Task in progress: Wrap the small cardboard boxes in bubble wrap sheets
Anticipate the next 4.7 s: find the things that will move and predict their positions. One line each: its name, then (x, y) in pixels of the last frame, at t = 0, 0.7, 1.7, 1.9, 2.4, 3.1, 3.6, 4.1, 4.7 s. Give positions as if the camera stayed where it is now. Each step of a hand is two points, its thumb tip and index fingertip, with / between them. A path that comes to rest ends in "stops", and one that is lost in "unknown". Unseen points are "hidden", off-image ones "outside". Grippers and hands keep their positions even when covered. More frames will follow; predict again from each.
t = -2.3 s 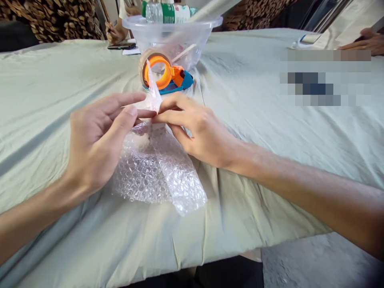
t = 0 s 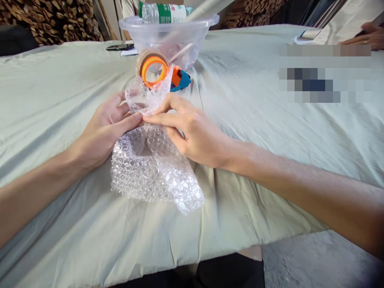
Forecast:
bubble wrap sheet: (152, 150) (153, 155) (154, 152) (153, 155) (153, 156) (148, 140) (149, 117) (147, 101) (153, 104)
left hand: (157, 112)/(149, 96) (148, 114)/(152, 107) (150, 126)/(155, 115) (147, 129)/(158, 117) (138, 138)/(151, 117) (145, 123)/(144, 122) (151, 114)/(133, 123) (133, 123)/(140, 108) (136, 116)/(118, 139)
right hand: (168, 119)/(140, 122) (169, 117)/(144, 123) (157, 118)/(148, 109) (170, 123)/(147, 112) (170, 130)/(141, 113) (159, 140)/(136, 118) (148, 136)/(141, 125) (147, 126)/(159, 116) (159, 124)/(171, 126)

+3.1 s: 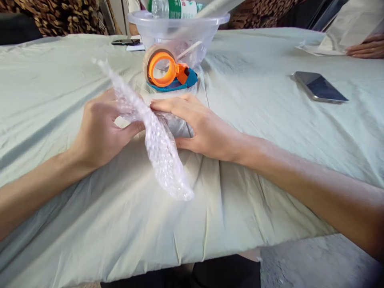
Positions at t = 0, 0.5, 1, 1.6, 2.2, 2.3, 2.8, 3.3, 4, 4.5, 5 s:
bubble wrap sheet: (153, 136) (156, 112) (155, 95) (161, 98) (153, 103) (151, 97) (153, 98) (154, 120) (154, 126) (157, 127) (160, 126)
left hand: (152, 118)/(151, 117) (159, 109)/(140, 118) (140, 118)/(148, 102) (143, 110)/(124, 133) (166, 142)/(161, 130) (162, 131)/(156, 133) (164, 107)/(130, 129) (161, 121)/(125, 51) (166, 142)/(163, 106) (166, 142)/(163, 100) (158, 135)/(156, 110)
right hand: (164, 136)/(143, 112) (154, 132)/(147, 120) (153, 122)/(166, 111) (167, 119)/(178, 122) (149, 109)/(165, 93) (149, 106)/(170, 90) (154, 119)/(176, 115) (155, 116)/(158, 119) (161, 120)/(163, 119) (160, 146)/(154, 114) (165, 139)/(159, 120)

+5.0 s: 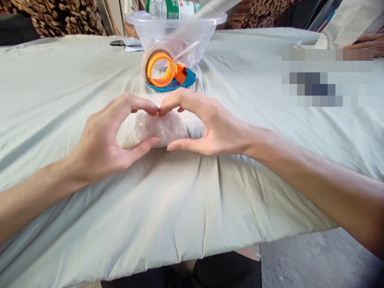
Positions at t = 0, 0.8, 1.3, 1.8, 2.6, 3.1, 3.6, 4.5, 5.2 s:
bubble wrap sheet: (159, 128) (161, 130) (164, 128) (164, 128) (166, 126) (163, 129) (162, 133) (157, 131) (151, 128)
strip of clear tape: hidden (253, 229) hidden hidden (161, 109) (160, 113) hidden hidden hidden
left hand: (157, 137)/(156, 112) (160, 141)/(157, 123) (154, 132)/(157, 120) (155, 132)/(161, 119) (151, 133)/(165, 125) (152, 133)/(162, 124) (152, 131)/(160, 126) (155, 136)/(167, 110) (158, 137)/(159, 109)
right hand: (165, 140)/(158, 122) (242, 234)/(254, 233) unknown

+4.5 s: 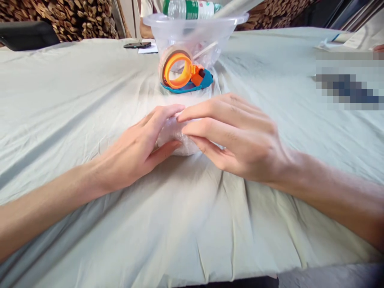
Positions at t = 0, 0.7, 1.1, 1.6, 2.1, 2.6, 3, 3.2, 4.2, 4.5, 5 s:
bubble wrap sheet: (179, 134) (171, 131) (176, 134) (176, 132) (178, 137) (178, 132) (182, 134) (179, 136) (181, 144) stops
strip of clear tape: hidden hidden hidden hidden hidden hidden (188, 122) (189, 124) (194, 140) stops
left hand: (174, 140)/(189, 113) (178, 141)/(179, 111) (176, 139)/(184, 119) (193, 141)/(185, 117) (197, 145)/(185, 119) (189, 143)/(181, 107) (187, 148)/(187, 102) (176, 143)/(186, 112) (159, 141)/(187, 132) (168, 147)/(187, 132) (161, 141)/(185, 133)
right hand: (193, 128)/(187, 138) (196, 142)/(185, 149) (192, 149)/(188, 152) (191, 143)/(180, 151) (201, 135)/(185, 142) (188, 127)/(174, 112) (197, 124)/(175, 116) (191, 128)/(176, 125) (186, 151)/(197, 134) (186, 153)/(207, 141) (183, 150)/(200, 137)

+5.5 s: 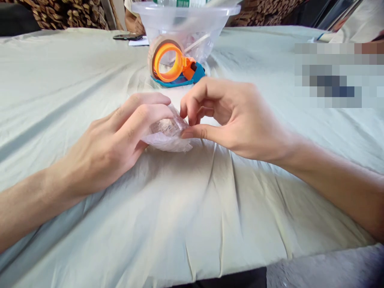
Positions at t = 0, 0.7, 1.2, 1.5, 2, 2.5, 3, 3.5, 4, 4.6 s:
bubble wrap sheet: (169, 133) (168, 126) (162, 122) (161, 122) (158, 119) (166, 122) (164, 121) (162, 122) (166, 124) (161, 121)
strip of clear tape: (181, 124) (179, 112) hidden hidden hidden hidden hidden hidden (182, 113) (175, 118)
left hand: (153, 134)/(173, 119) (156, 137)/(177, 99) (168, 138)/(174, 101) (168, 131)/(172, 105) (169, 131)/(167, 103) (163, 128)/(164, 103) (160, 131)/(163, 104) (160, 131)/(164, 103) (156, 133)/(163, 107) (155, 132)/(162, 103)
right hand: (175, 141)/(194, 126) (182, 111)/(185, 120) (172, 126)/(176, 122) (177, 123)/(175, 133) (173, 126)/(170, 120) (182, 113)/(185, 126) (183, 133)/(187, 113) (180, 134)/(185, 128) (180, 114)/(187, 117) (181, 120)/(183, 126)

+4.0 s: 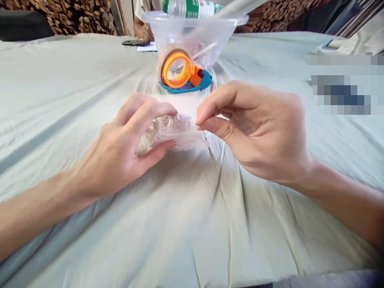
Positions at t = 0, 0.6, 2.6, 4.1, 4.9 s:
bubble wrap sheet: (176, 133) (171, 130) (165, 129) (170, 130) (184, 152)
small cardboard box: hidden hidden hidden (154, 100) (177, 113)
strip of clear tape: (196, 126) (189, 131) hidden (318, 240) (318, 240)
left hand: (164, 139)/(173, 115) (163, 138)/(172, 111) (156, 121)/(164, 110) (155, 122)/(160, 116) (158, 130)/(155, 135)
right hand: (191, 124)/(198, 128) (192, 130)/(194, 136) (284, 234)/(265, 134) (178, 155)/(176, 149) (191, 133)/(212, 145)

